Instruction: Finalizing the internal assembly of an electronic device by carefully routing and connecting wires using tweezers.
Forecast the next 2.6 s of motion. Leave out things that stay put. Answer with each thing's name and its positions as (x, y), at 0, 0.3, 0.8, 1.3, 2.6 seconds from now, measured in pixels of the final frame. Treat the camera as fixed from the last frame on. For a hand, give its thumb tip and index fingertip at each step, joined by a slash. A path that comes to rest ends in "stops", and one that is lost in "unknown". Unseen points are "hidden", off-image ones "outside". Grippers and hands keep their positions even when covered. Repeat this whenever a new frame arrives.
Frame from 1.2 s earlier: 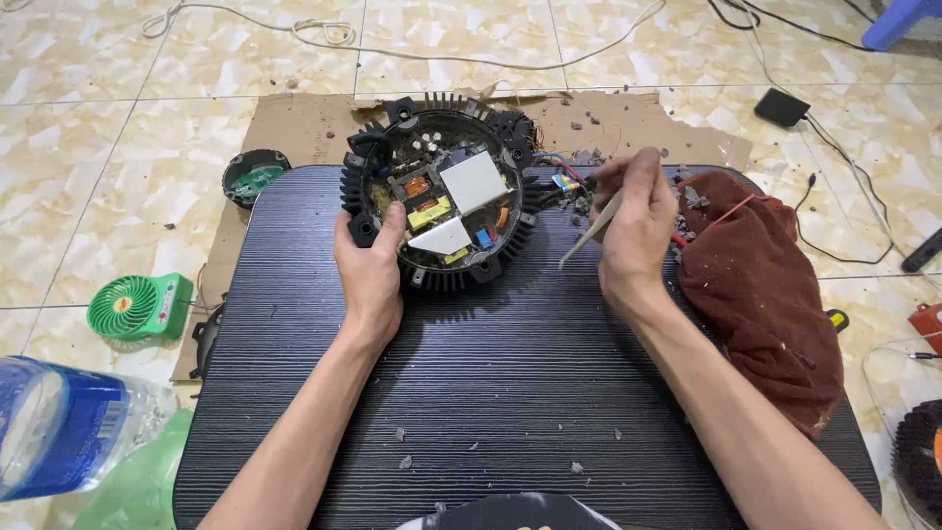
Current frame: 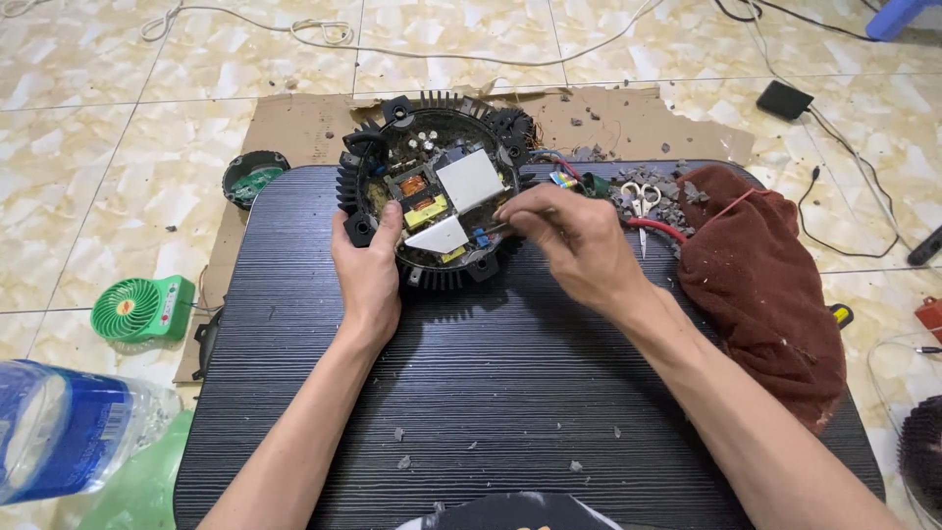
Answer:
curved metal tweezers: (515, 221) (502, 242) (494, 251) stops
left hand: (393, 209)/(340, 220) (390, 211)/(344, 215) (394, 207)/(341, 221) (390, 207)/(348, 218) (439, 207)/(337, 166)
right hand: (520, 209)/(505, 213) (504, 244)/(484, 244) (492, 273)/(475, 260) (499, 277)/(478, 263) (508, 288)/(478, 274)

